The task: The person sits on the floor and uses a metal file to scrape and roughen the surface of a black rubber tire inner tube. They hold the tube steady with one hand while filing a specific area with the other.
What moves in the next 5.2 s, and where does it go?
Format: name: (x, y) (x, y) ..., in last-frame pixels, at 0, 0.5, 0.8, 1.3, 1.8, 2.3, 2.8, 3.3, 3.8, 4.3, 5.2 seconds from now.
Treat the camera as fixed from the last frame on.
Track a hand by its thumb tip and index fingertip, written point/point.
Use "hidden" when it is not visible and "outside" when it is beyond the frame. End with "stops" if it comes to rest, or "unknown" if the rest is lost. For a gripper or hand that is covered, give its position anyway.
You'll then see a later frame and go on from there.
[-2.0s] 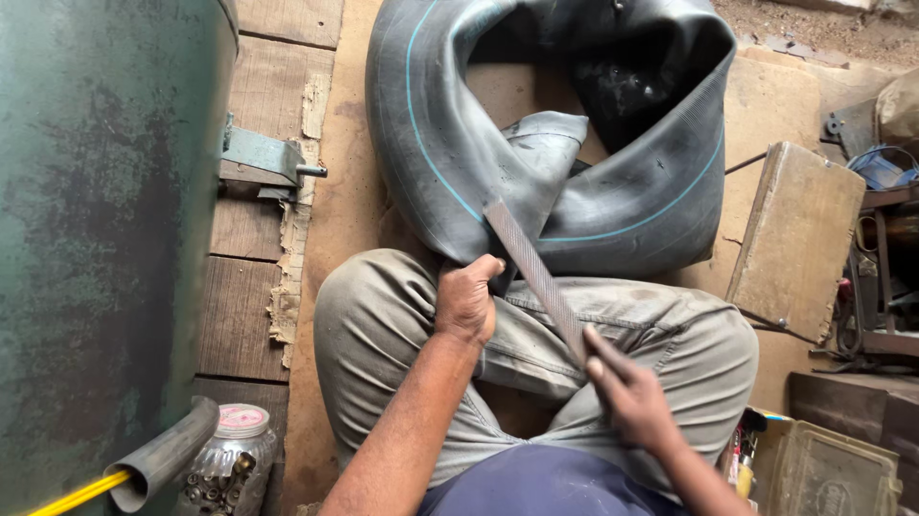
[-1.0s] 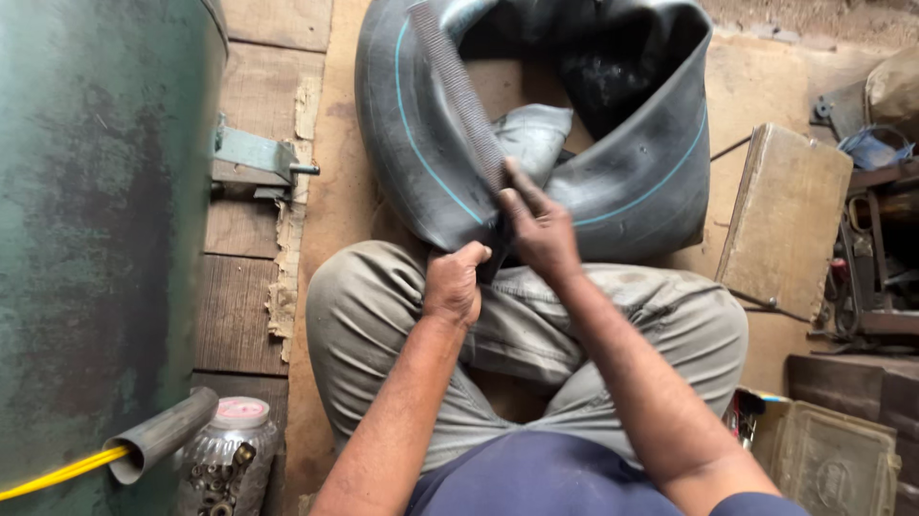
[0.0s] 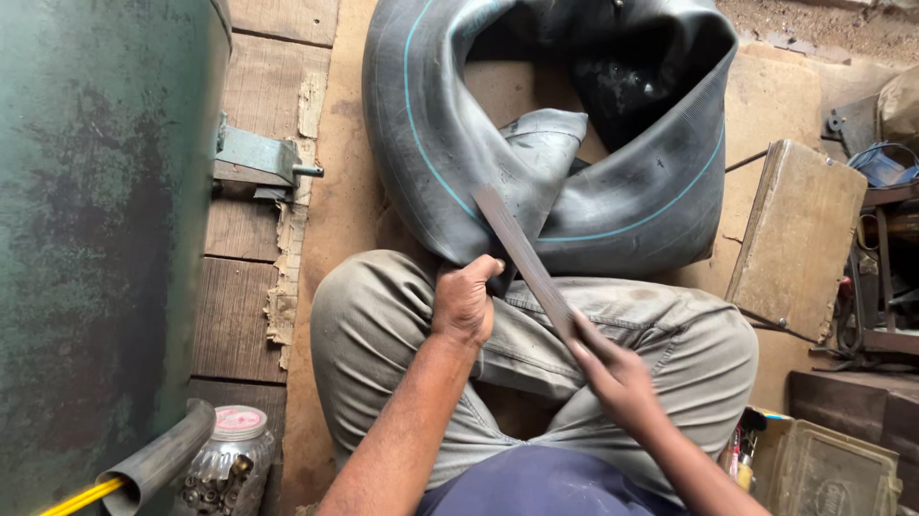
flat metal file: (528, 268) (539, 258) (462, 149) (519, 254) (537, 257) (496, 141) (466, 107) (474, 178) (533, 275) (534, 224) (495, 204)
left hand: (498, 262)/(495, 249) (498, 261)/(496, 244) (491, 254)/(491, 241) (496, 262)/(495, 256) (495, 262)/(494, 249) (492, 257)/(487, 234) (490, 252)/(487, 232) (491, 255)/(492, 239) (503, 262)/(502, 251) (498, 257)/(499, 249) (496, 260)/(499, 259)
right hand: (571, 335)/(573, 297) (585, 319)/(584, 284) (519, 250)/(523, 217) (563, 329)/(565, 292) (582, 321)/(583, 286) (541, 243)/(546, 209) (511, 217)/(518, 182) (524, 275)/(529, 239) (570, 344)/(572, 309) (577, 302)/(579, 270) (538, 293)/(543, 258)

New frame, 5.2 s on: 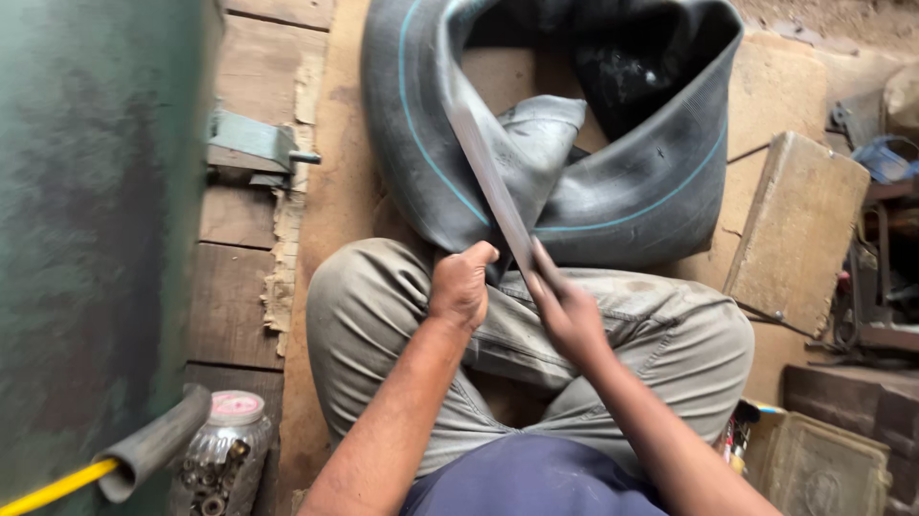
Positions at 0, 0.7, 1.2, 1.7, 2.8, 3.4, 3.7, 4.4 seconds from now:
flat metal file: (494, 193) (469, 134) (523, 256) (540, 258) (480, 100) (471, 176) (464, 178) (461, 173)
black rubber inner tube with blue stripe: (538, 140) (539, 142) (542, 141) (540, 143) (534, 139) (517, 153) stops
left hand: (495, 250)/(498, 249) (495, 246)/(497, 243) (499, 252)/(500, 244) (499, 252)/(500, 245) (482, 248)/(486, 230) (462, 272)/(464, 258) (455, 275)/(456, 259) (454, 266)/(456, 253)
right hand: (536, 284)/(542, 249) (520, 242)/(526, 208) (561, 333)/(564, 296) (583, 323)/(584, 289) (517, 192)/(523, 157) (518, 268)/(520, 233) (510, 269)/(512, 234) (506, 259)/(509, 225)

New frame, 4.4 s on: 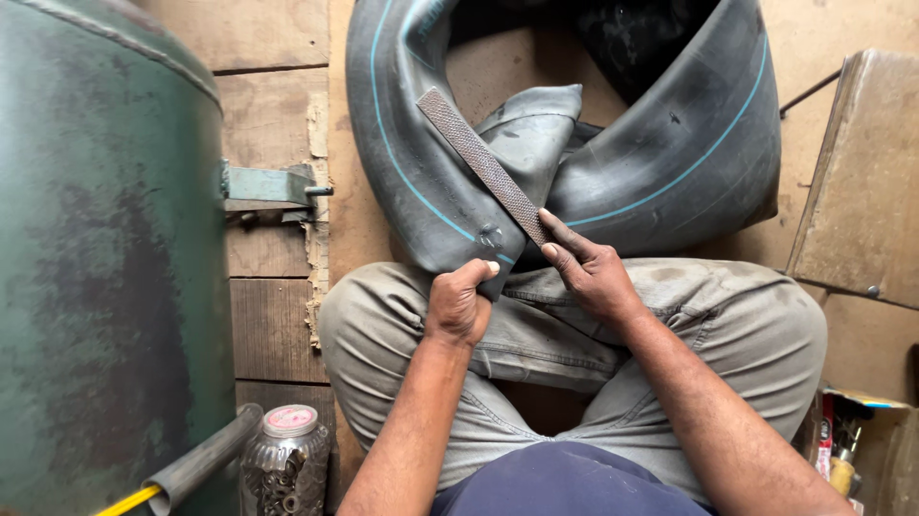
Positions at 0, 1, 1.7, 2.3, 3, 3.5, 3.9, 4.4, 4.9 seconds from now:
flat metal file: (485, 169) (550, 218) (581, 177) (567, 213) (583, 220) (506, 98) (554, 216) (582, 260) (548, 164)
black rubber inner tube with blue stripe: (537, 135) (548, 121) (547, 133) (554, 142) (559, 124) stops
left hand: (491, 265)/(492, 251) (464, 205)/(494, 193) (455, 239)/(487, 219) (453, 265)/(479, 242) (531, 244)/(530, 231) (535, 231)/(539, 226) (538, 236)/(542, 237) (537, 242)/(537, 234) (529, 242)/(532, 235)
right hand: (544, 250)/(544, 213) (600, 283)/(594, 288) (617, 272)/(605, 277) (607, 309)/(602, 295) (637, 305)/(636, 266) (554, 200)/(560, 162) (597, 295)/(601, 258) (627, 324)/(628, 286) (597, 250)/(602, 216)

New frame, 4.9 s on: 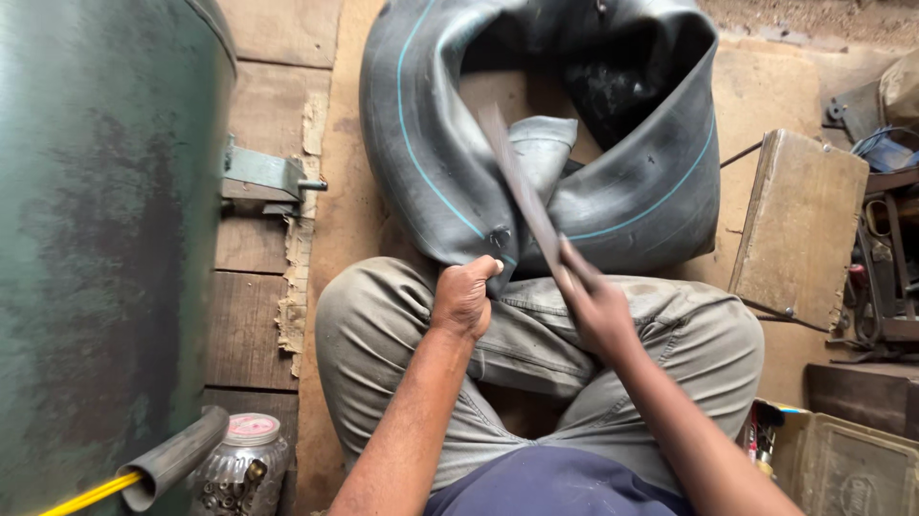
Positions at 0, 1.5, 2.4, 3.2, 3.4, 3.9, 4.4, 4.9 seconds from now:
flat metal file: (521, 193) (521, 253) (499, 120) (547, 272) (511, 215) (542, 279) (532, 228) (495, 128)
right hand: (562, 275)/(565, 245) (553, 328)/(557, 294) (534, 214)/(539, 185) (582, 331)/(585, 298) (543, 294)/(547, 264) (574, 345)/(576, 308) (575, 303)/(576, 272) (535, 234)/(541, 203)

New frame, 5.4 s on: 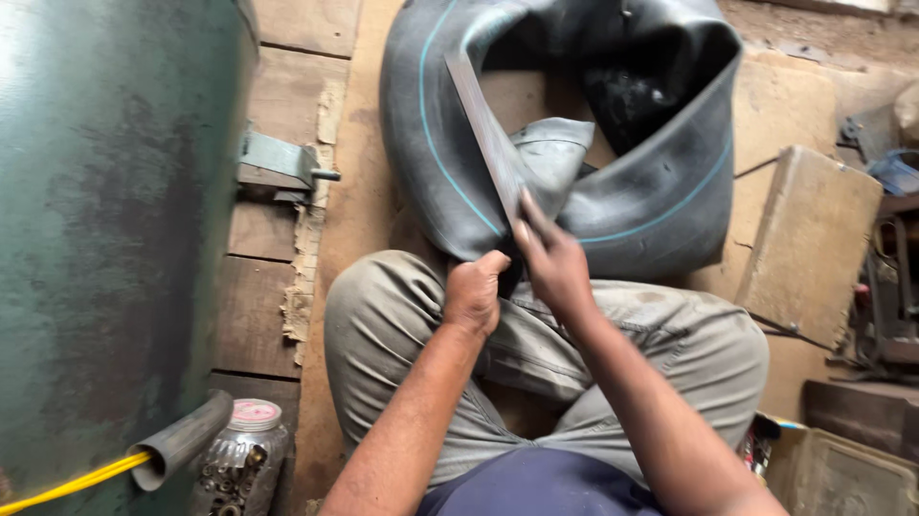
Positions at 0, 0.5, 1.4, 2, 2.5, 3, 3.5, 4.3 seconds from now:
flat metal file: (485, 143) (521, 244) (506, 133) (498, 128) (484, 145) (507, 232) (541, 289) (497, 173)
right hand: (525, 236)/(532, 204) (554, 326)/(559, 292) (544, 235)/(552, 204) (536, 222)/(543, 191) (525, 234)/(531, 202) (546, 321)/(553, 286) (576, 348)/(579, 314) (535, 265)/(541, 234)

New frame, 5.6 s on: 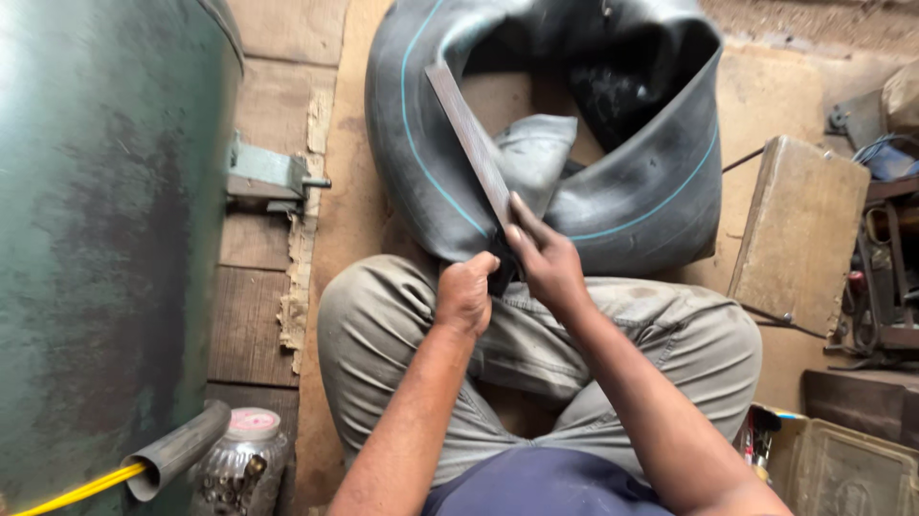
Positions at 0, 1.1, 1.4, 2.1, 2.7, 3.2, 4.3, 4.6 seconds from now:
flat metal file: (471, 151) (533, 250) (503, 125) (532, 182) (525, 152) (486, 114) (498, 199) (518, 161)
right hand: (518, 241)/(524, 209) (569, 329)/(571, 297) (543, 225)/(547, 196) (578, 269)/(582, 240) (569, 247)/(573, 219) (531, 212)/(536, 183) (545, 286)/(549, 254) (567, 252)/(570, 222)

